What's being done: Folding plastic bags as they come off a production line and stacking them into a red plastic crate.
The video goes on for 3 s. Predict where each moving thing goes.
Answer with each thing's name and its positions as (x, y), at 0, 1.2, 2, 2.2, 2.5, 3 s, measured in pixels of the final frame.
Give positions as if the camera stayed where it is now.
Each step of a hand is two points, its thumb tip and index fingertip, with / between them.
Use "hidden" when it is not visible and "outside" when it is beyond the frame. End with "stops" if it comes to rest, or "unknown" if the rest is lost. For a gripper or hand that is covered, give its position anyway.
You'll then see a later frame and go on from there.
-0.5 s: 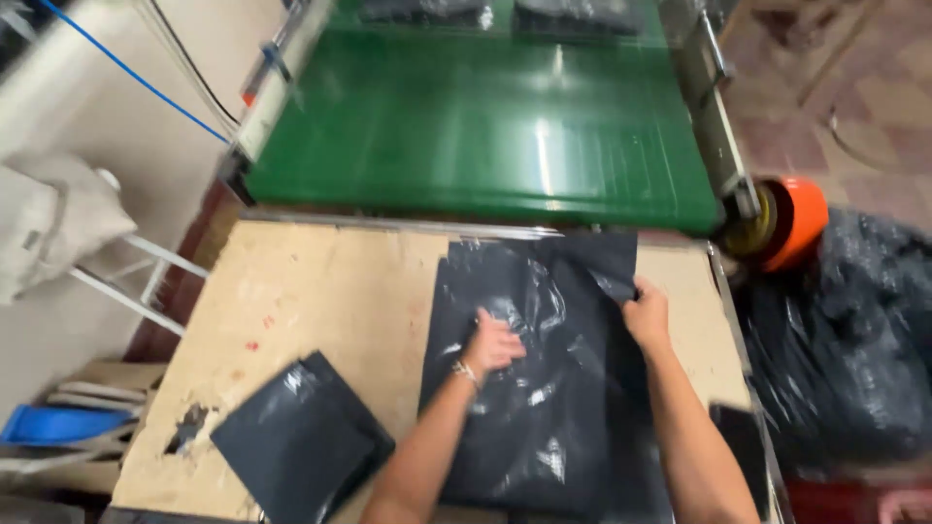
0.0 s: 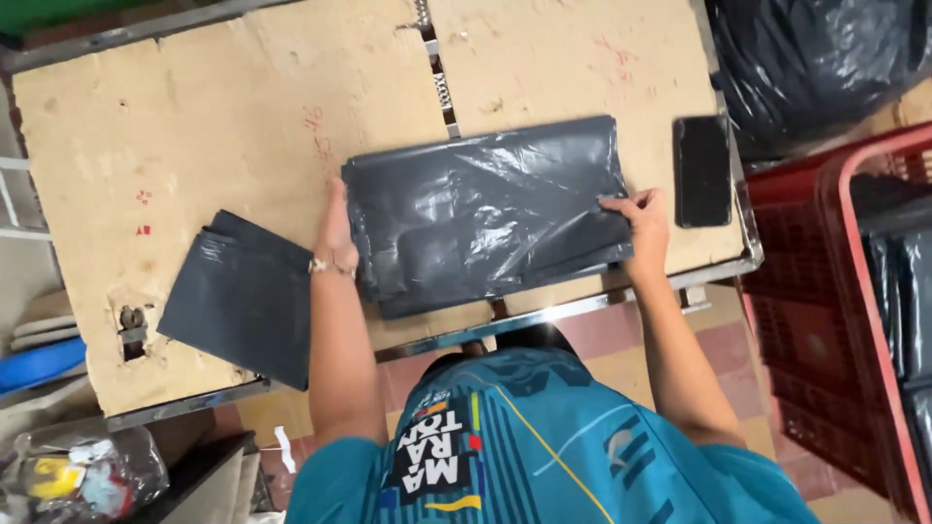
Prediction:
bunch of black plastic bags: (485, 215) (518, 229) (582, 216) (595, 236) (527, 239) (502, 272)
left hand: (338, 178)/(345, 171) (480, 337)/(469, 332) (533, 184)/(512, 170) (550, 214)/(546, 206) (425, 291)/(402, 262) (198, 282)/(180, 286)
right hand: (602, 207)/(620, 202) (507, 320)/(494, 276) (607, 266)/(596, 278) (601, 278)/(613, 284) (565, 240)/(575, 211) (537, 277)/(539, 263)

